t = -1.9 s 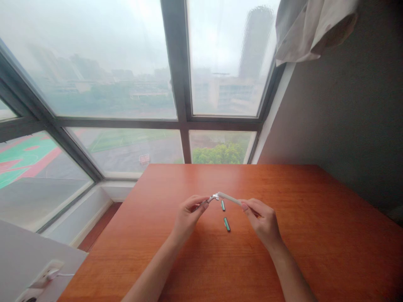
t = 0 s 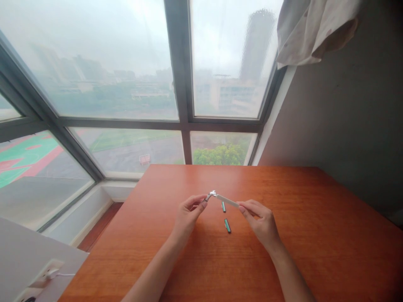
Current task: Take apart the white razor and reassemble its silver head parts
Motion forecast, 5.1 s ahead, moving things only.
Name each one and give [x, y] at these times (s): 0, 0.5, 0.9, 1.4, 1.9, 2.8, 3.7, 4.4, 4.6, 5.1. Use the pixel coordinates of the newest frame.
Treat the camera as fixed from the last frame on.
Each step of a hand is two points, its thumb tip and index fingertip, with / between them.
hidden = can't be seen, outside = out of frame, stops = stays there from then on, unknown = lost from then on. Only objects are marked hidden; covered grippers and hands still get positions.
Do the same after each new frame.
right hand: [241, 209]/[237, 207] [242, 208]/[237, 206] [241, 209]/[235, 208] [241, 208]/[235, 207] [240, 208]/[235, 206] [241, 207]/[235, 206] [241, 207]/[234, 206] [241, 205]/[236, 214] stops

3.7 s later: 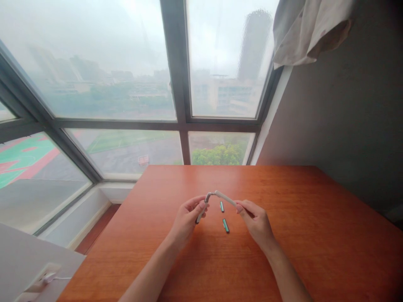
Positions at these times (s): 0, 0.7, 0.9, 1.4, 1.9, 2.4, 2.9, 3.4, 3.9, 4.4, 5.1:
right hand: [239, 206]/[232, 206] [239, 205]/[234, 214] [238, 205]/[233, 214] [240, 205]/[235, 216] [239, 206]/[234, 217] [235, 209]/[231, 207] stops

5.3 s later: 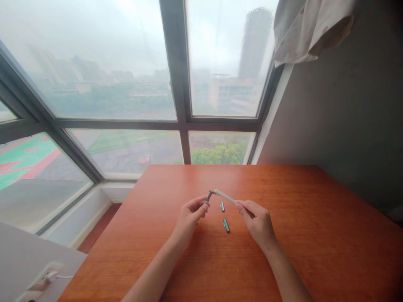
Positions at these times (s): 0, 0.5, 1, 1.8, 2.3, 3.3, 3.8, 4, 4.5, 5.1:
right hand: [240, 206]/[234, 205] [239, 206]/[233, 207] [240, 206]/[235, 208] [241, 207]/[236, 208] [239, 208]/[234, 210] [238, 208]/[237, 219] [238, 209]/[240, 223] [237, 209]/[238, 222] [239, 207]/[233, 205] [239, 207]/[233, 207]

